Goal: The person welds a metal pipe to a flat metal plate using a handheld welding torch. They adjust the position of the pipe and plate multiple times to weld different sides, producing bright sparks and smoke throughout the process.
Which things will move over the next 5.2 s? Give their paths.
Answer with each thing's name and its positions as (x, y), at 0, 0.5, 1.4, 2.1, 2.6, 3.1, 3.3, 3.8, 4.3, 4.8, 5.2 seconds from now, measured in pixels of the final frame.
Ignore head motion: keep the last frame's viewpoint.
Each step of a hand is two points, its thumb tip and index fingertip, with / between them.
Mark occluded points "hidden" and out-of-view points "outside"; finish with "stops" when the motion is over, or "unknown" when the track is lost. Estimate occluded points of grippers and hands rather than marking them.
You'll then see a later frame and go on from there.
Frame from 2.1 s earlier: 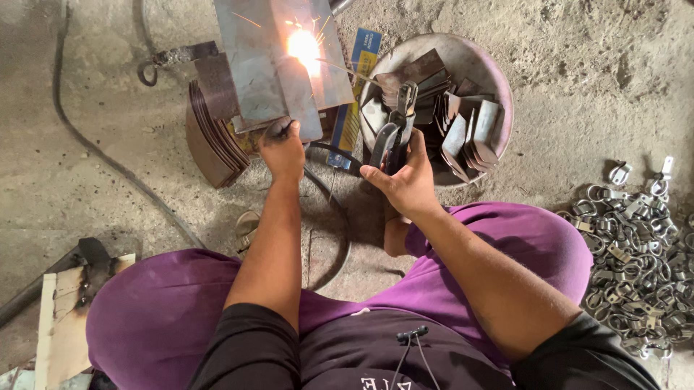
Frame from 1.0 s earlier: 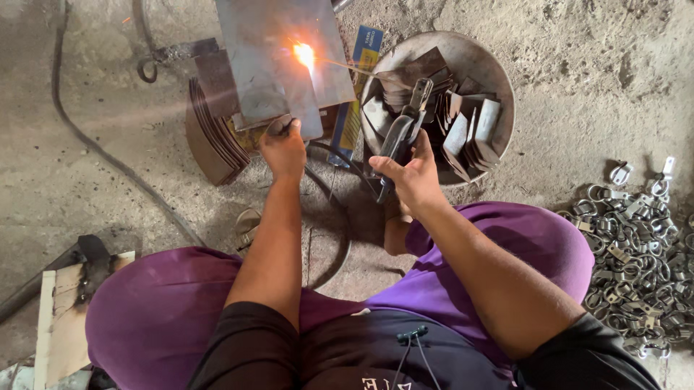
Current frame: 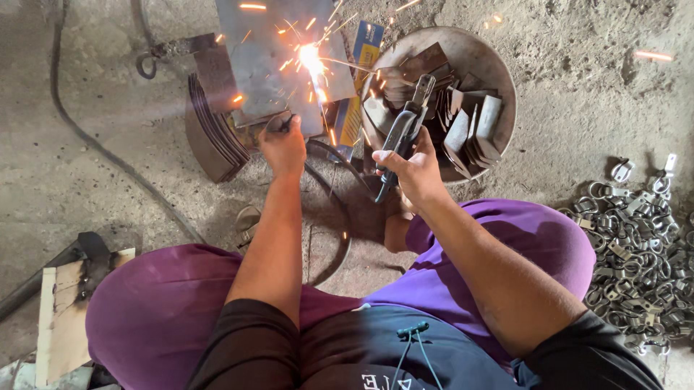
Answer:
black welding electrode holder with rod and cable: (408, 122) (408, 119) (396, 110) (284, 191) (278, 187) stops
left hand: (297, 118)/(295, 117) (297, 117)/(296, 116) (302, 111)/(300, 110) (324, 119)/(298, 126) (328, 115)/(313, 131) (326, 114)/(312, 117) (328, 115)/(312, 120) (333, 115)/(310, 127) (321, 117)/(313, 128) (322, 116)/(309, 134) (321, 118)/(301, 131)
right hand: (378, 154)/(397, 130) (383, 154)/(399, 121) (362, 144)/(387, 115) (298, 221)/(284, 166) (295, 221)/(279, 164) (296, 218)/(278, 162) (301, 221)/(284, 162) stops

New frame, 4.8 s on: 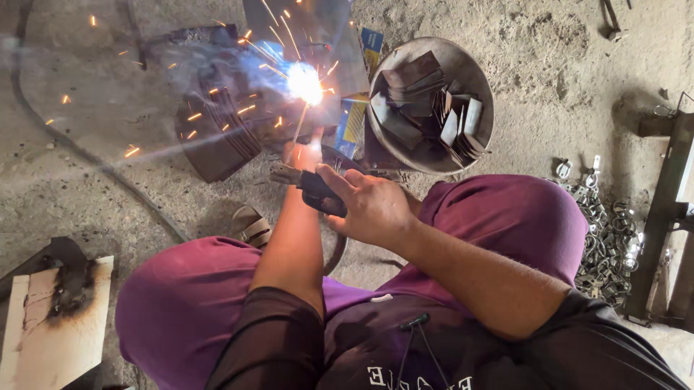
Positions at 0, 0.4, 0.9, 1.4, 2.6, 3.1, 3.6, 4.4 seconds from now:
black welding electrode holder with rod and cable: (314, 186) (315, 188) (431, 140) (412, 141) (403, 146) (394, 154) (404, 144) (403, 144)
left hand: (320, 130)/(304, 147) (319, 131)/(296, 144) (325, 164)/(312, 126) (314, 174)/(305, 129) (315, 171)/(300, 126) (305, 169)/(289, 128) (314, 171)/(301, 125) (311, 170)/(293, 131)
right hand: (328, 220)/(323, 164) (330, 221)/(324, 164) (409, 152)/(424, 139) (390, 155)/(399, 149) (391, 144)/(391, 149) (401, 139)/(389, 145) (382, 163)/(393, 153) (381, 163)/(392, 147)

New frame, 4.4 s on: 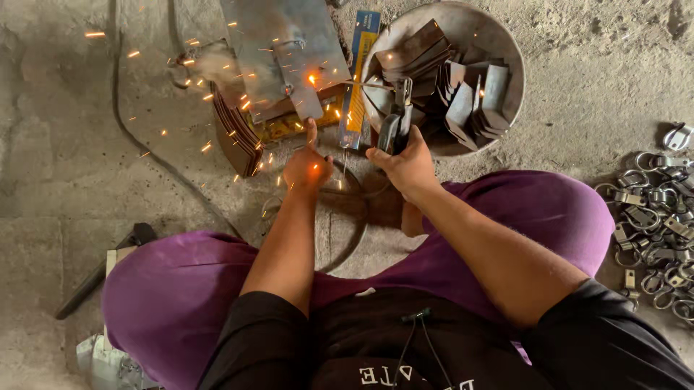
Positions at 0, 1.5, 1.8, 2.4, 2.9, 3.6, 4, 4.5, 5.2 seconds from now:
left hand: (329, 160)/(308, 124) (333, 162)/(311, 123) (335, 163)/(310, 120) (335, 162)/(313, 120) (338, 165)/(317, 122) (340, 164)/(318, 122) (340, 165)/(317, 122) (344, 165)/(323, 124) (338, 161)/(315, 119)
right hand: (368, 150)/(387, 129) (368, 154)/(386, 137) (369, 154)/(384, 136) (374, 154)/(388, 129) (373, 157)/(395, 141) (375, 158)/(390, 138) (378, 155)/(392, 132) (377, 152)/(409, 114) (370, 149)/(393, 113)

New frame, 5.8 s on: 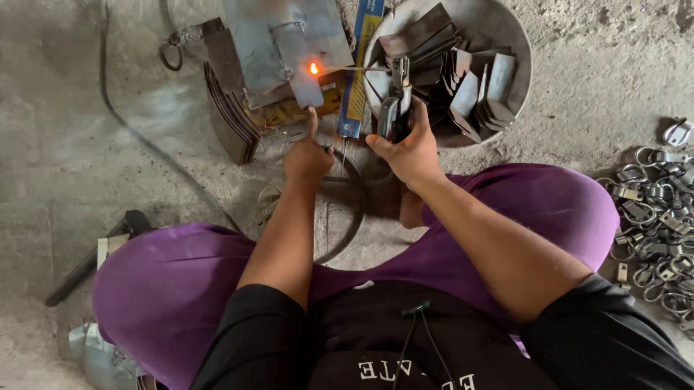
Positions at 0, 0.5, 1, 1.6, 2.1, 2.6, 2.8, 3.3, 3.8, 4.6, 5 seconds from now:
black welding electrode holder with rod and cable: (396, 106) (414, 97) (272, 123) (236, 144) (232, 138) (314, 82) (235, 147) (243, 139) (247, 140) stops
left hand: (332, 150)/(309, 105) (342, 146)/(314, 101) (327, 202)/(311, 161) (352, 215)/(346, 197) (355, 211)/(346, 202) (349, 215)/(343, 174) (347, 217)/(344, 198) (347, 213)/(345, 196) (343, 218)/(347, 198) stops
right hand: (370, 137)/(398, 100) (382, 122)/(417, 82) (307, 153)/(291, 105) (277, 168)/(244, 135) (274, 163)/(238, 131) (300, 109)/(314, 63) (273, 161)/(240, 134) (276, 160)/(256, 129) (280, 161)/(255, 130) stops

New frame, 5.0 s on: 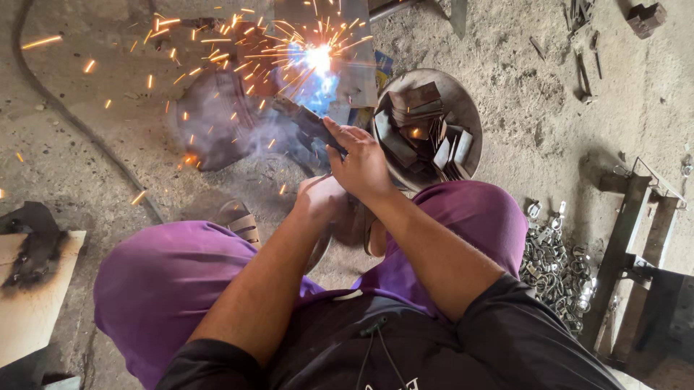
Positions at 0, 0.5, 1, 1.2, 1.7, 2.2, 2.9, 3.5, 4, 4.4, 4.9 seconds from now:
black welding electrode holder with rod and cable: (310, 125) (312, 127) (311, 129) (309, 129) (302, 141) stops
right hand: (329, 149)/(325, 117) (330, 152)/(326, 119) (331, 152)/(328, 119) (326, 152)/(324, 115) (324, 163)/(313, 131) stops

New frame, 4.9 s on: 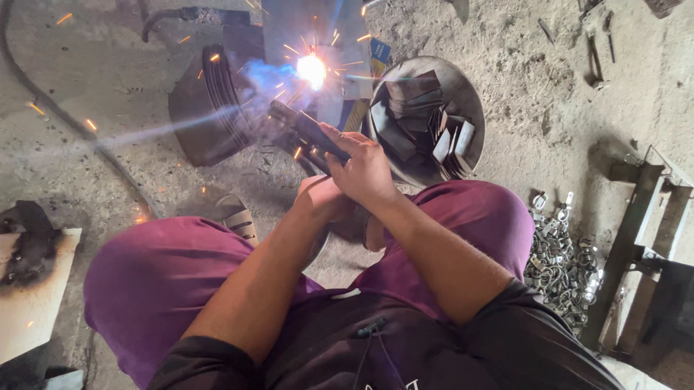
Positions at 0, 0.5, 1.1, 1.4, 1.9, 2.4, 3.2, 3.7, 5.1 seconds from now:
black welding electrode holder with rod and cable: (307, 131) (382, 97) (380, 121) (371, 124) (380, 125) stops
left hand: (355, 197)/(358, 184) (345, 215)/(343, 191) (346, 224)/(339, 198) (346, 223)/(335, 203) (345, 223)/(335, 205) (336, 221)/(333, 192) (336, 218)/(329, 194) (334, 220)/(330, 195) (330, 221)/(324, 201)
right hand: (327, 155)/(321, 123) (375, 121)/(384, 92) (355, 141)/(374, 129) (348, 145)/(371, 131) (357, 142)/(369, 138) (359, 140)/(369, 131) (355, 144)/(368, 136) (355, 139)/(370, 126) (356, 145)/(373, 128)

